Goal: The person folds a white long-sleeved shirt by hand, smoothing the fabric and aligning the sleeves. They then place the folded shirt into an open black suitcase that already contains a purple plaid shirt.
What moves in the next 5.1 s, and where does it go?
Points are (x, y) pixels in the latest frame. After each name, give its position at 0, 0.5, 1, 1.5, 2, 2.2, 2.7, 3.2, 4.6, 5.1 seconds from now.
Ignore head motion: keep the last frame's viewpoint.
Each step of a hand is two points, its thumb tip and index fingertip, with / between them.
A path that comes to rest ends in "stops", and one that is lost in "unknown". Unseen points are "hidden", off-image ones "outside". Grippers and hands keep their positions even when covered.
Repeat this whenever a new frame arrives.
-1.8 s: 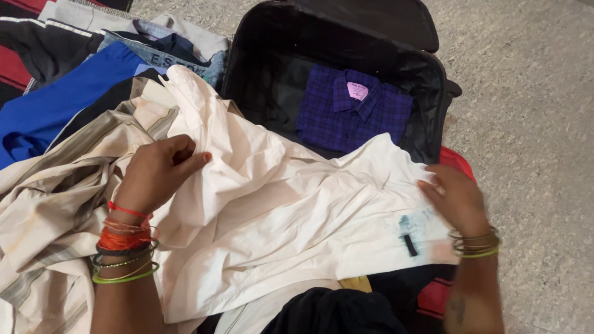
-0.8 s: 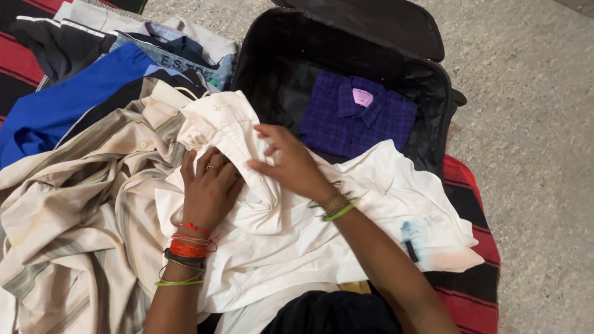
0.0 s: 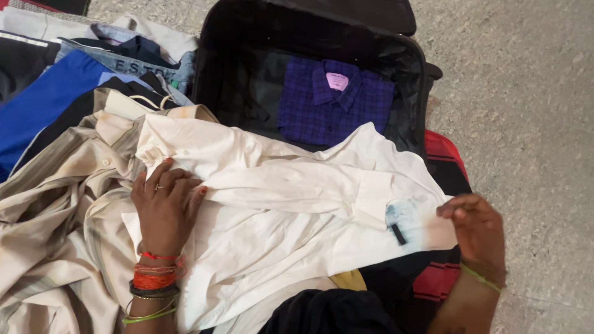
white long-sleeved shirt: (278, 209) (278, 210) (283, 205) (283, 204) (278, 206) (272, 205) (268, 184) (275, 165) (278, 191) (279, 192)
left hand: (202, 188)/(197, 183) (200, 186)/(198, 183) (200, 188)/(196, 191) (196, 131)/(193, 118) (188, 138)/(178, 122) (186, 139)/(173, 127) (137, 98)/(117, 91) (152, 52)/(137, 48) (241, 236)/(244, 217) (156, 115)/(174, 111)
right hand: (449, 209)/(448, 201) (358, 144)/(344, 134) (440, 143)/(439, 142) (428, 130)/(427, 119) (410, 134)/(412, 127) (381, 129)/(376, 122) (401, 116)/(403, 114) (455, 109)/(461, 109) (427, 154)/(426, 149) (437, 153)/(436, 146)

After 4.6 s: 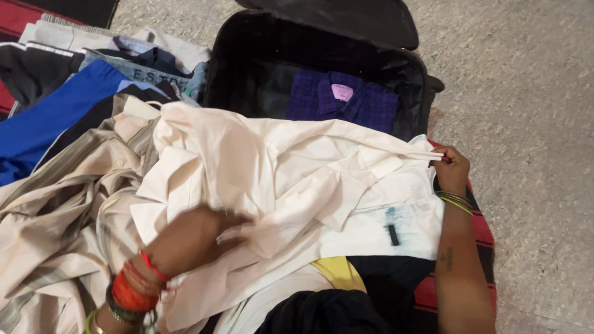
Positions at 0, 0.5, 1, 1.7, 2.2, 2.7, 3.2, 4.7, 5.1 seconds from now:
left hand: (244, 237)/(248, 219) (166, 119)/(182, 116) (147, 133)/(153, 140) (163, 131)/(153, 115) (191, 107)/(175, 96) (220, 157)/(214, 139) (210, 172)/(206, 147) (214, 118)/(199, 96) (212, 115)/(197, 98)
right hand: (433, 159)/(432, 154) (443, 158)/(442, 151) (443, 155)/(431, 154) (479, 141)/(489, 135) (441, 128)/(448, 128) (367, 193)/(370, 169) (433, 203)/(449, 201) (378, 243)/(371, 225) (405, 238)/(398, 224)

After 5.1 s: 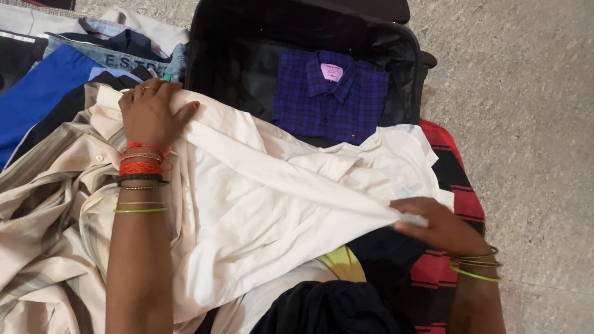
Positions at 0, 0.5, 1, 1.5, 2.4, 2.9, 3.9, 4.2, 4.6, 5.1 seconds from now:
white long-sleeved shirt: (278, 195) (274, 190) (273, 181) (286, 151) (297, 170) (296, 169) (289, 177) (294, 179) (297, 179) (293, 153)
left hand: (195, 105)/(177, 87) (188, 98)/(176, 88) (167, 91)/(163, 88) (160, 44)/(155, 40) (249, 171)/(249, 152) (220, 99)/(233, 90) (216, 108)/(201, 108) (220, 120)/(211, 99) (216, 119)/(206, 99) (177, 84)/(161, 84)
right hand: (399, 226)/(391, 212) (404, 158)/(420, 136) (418, 145)/(432, 147) (468, 149)/(474, 155) (358, 219)/(359, 210) (480, 158)/(486, 157) (384, 123)/(385, 113) (368, 113)/(363, 103) (382, 108)/(382, 101) (445, 94)/(444, 92)

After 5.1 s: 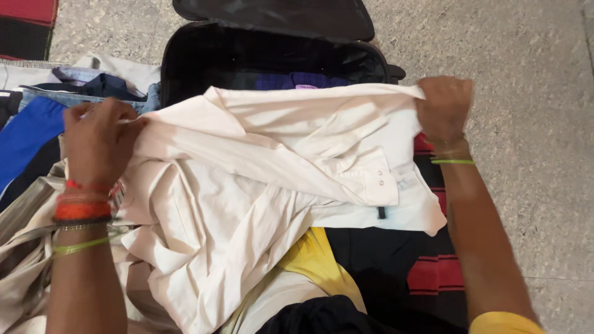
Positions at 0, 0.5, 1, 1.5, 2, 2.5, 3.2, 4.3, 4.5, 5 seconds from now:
white long-sleeved shirt: (274, 176) (269, 200) (268, 196) (277, 192) (267, 185) (280, 187) (307, 211) (294, 205) (294, 205) (289, 196)
left hand: (147, 124)/(130, 127) (157, 195)/(147, 190) (175, 167)/(151, 144) (187, 161)/(170, 134) (393, 229)/(400, 200) (423, 220)/(422, 206) (288, 170)/(283, 157) (208, 203)/(203, 204) (218, 222)/(202, 215) (145, 215)/(127, 208)
right hand: (418, 98)/(417, 96) (401, 156)/(402, 150) (401, 128)/(403, 125) (400, 131)/(404, 127) (407, 122)/(418, 118) (434, 126)/(444, 119) (386, 169)/(389, 154) (382, 106)/(385, 108) (389, 95)/(391, 97) (447, 108)/(451, 107)

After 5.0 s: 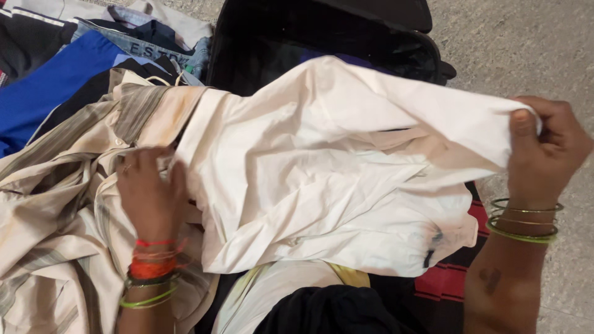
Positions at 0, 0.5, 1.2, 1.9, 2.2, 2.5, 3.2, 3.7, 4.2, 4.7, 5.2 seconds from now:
white long-sleeved shirt: (325, 172) (331, 176) (317, 189) (312, 174) (306, 184) (303, 184) (296, 183) (288, 183) (287, 187) stops
left hand: (183, 162)/(168, 152) (210, 106)/(196, 94) (178, 150)/(176, 120) (142, 125)/(152, 117) (146, 133)/(152, 128) (150, 136)/(153, 126) (212, 265)/(223, 225) (159, 235)/(178, 211) (170, 215)/(152, 215) (137, 226)/(123, 199) (256, 229)/(252, 187)
right hand: (515, 108)/(516, 109) (492, 102)/(492, 99) (487, 199)/(492, 189) (558, 192)/(586, 180) (492, 211)/(493, 190) (473, 200)/(479, 171) (508, 188)/(509, 166) (390, 210)/(396, 173) (311, 263)/(299, 231) (314, 253)/(301, 245) (389, 206)/(400, 184)

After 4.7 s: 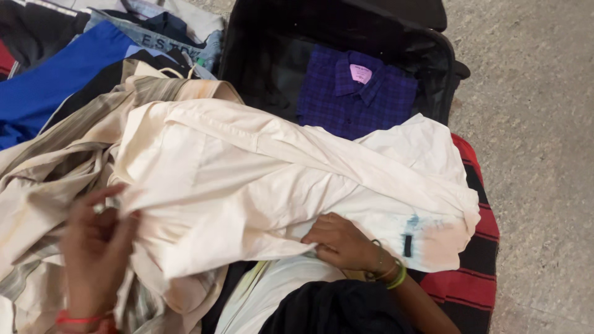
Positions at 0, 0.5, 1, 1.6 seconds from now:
left hand: (146, 216)/(133, 190) (263, 223)/(261, 182) (386, 197)/(401, 171) (322, 104)/(327, 85)
right hand: (318, 249)/(305, 241) (395, 205)/(406, 183) (433, 200)/(455, 184) (492, 103)/(499, 93)

